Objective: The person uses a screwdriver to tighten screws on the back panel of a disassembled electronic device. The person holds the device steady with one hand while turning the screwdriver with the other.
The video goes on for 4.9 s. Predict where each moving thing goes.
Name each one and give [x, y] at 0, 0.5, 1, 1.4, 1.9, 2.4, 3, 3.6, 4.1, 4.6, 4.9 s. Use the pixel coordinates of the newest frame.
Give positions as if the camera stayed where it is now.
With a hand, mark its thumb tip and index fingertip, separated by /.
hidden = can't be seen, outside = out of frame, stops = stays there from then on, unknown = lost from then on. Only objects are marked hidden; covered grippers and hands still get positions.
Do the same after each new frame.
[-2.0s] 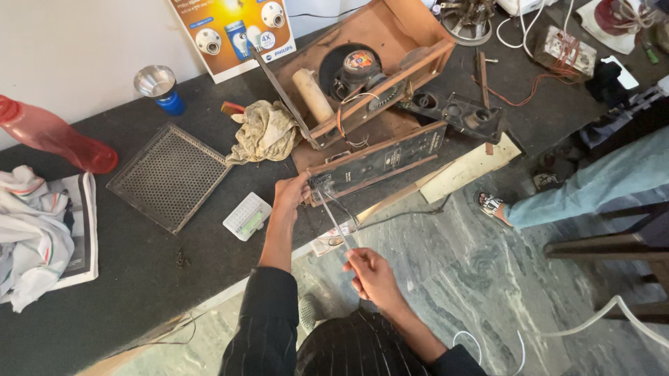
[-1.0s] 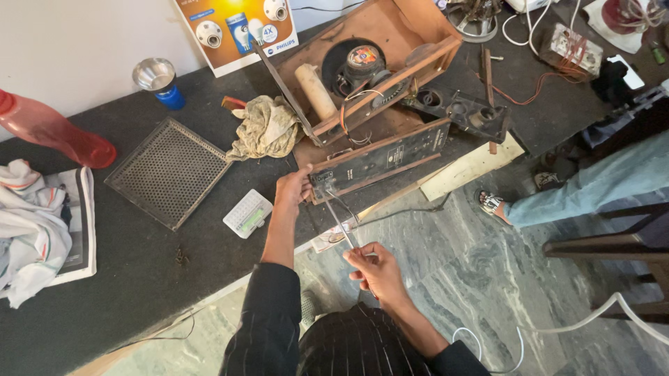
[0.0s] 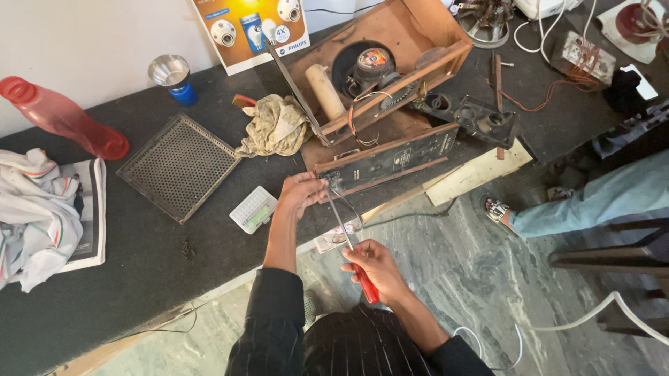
left hand: [322, 183]/[320, 179] [321, 182]/[319, 178] [326, 182]/[324, 188] [324, 186]/[324, 185] [325, 178]/[324, 181] [323, 177]/[326, 180] [309, 172]/[306, 176] [313, 169]/[311, 179] [313, 170]/[310, 178] [295, 170]/[303, 183] [317, 178]/[320, 187]

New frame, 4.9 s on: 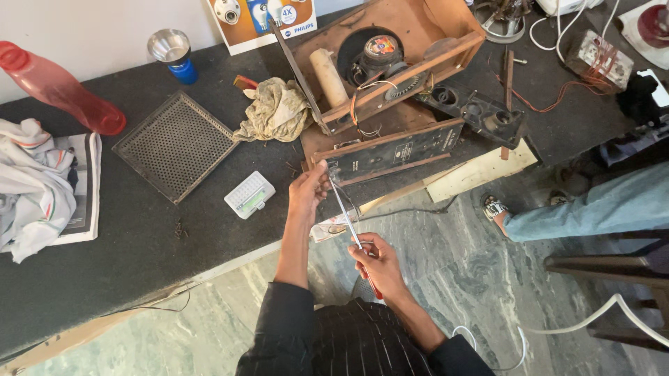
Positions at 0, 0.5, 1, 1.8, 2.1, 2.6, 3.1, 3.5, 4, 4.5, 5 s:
red-handled screwdriver: [355, 239] [352, 241] [350, 243] [344, 242] [344, 240] [347, 225] [351, 218] [351, 218] [348, 234] [347, 240] [351, 240]
left hand: [321, 166]/[324, 174] [324, 173]/[324, 174] [317, 177]/[317, 177] [307, 179]/[308, 178] [307, 179]/[307, 178] [305, 155]/[316, 148] [315, 151]/[333, 148] [317, 150]/[328, 149] [318, 161]/[325, 162] [319, 174]/[309, 172] [321, 172]/[314, 160]
right hand: [351, 250]/[353, 242] [348, 251]/[348, 245] [346, 254]/[349, 248] [343, 252]/[347, 242] [343, 251]/[347, 239] [346, 242]/[347, 230] [353, 243]/[353, 229] [355, 243]/[352, 231] [351, 243]/[345, 242] stops

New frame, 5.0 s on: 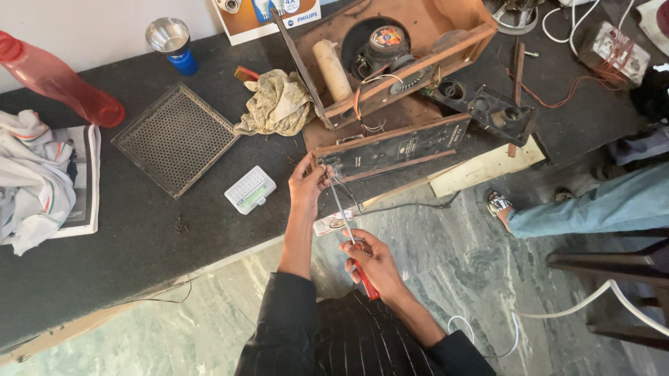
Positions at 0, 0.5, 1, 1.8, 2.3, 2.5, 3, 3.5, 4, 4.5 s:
left hand: [322, 165]/[315, 152] [321, 166]/[315, 154] [319, 164]/[314, 155] [322, 164]/[319, 155] [319, 164]/[318, 156] [320, 162]/[317, 156] [315, 161]/[311, 147] [312, 157]/[313, 145] [310, 153]/[312, 145] [314, 152]/[313, 146]
right hand: [348, 247]/[344, 235] [347, 247]/[343, 233] [349, 244]/[345, 228] [349, 245]/[343, 229] [348, 244]/[341, 229] [348, 243]/[342, 230] [352, 236]/[342, 227] stops

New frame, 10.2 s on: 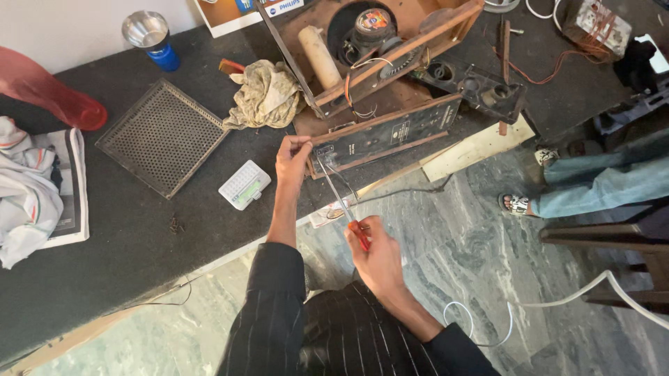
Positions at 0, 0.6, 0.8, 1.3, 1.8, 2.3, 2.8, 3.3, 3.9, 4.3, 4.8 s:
right hand: [348, 231]/[360, 226] [364, 226]/[353, 231] [362, 225]/[350, 235] [349, 230]/[353, 228] [358, 226]/[351, 230] [353, 231]/[359, 219] [361, 217]/[351, 224] [357, 229]/[365, 218] [364, 219]/[357, 226] [358, 229]/[365, 226] [367, 218]/[360, 225]

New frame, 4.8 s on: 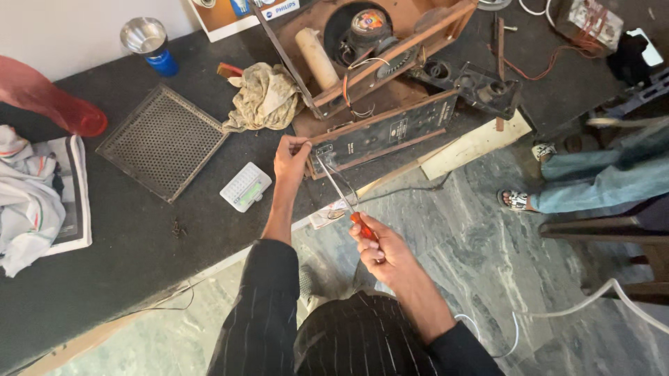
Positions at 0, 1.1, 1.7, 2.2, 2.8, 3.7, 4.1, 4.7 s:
right hand: [365, 216]/[358, 223] [345, 232]/[355, 226] [365, 216]/[360, 220] [355, 221]/[361, 217] [351, 220]/[358, 214] [351, 221]/[359, 213] [361, 215]/[356, 216] [359, 214]/[355, 217]

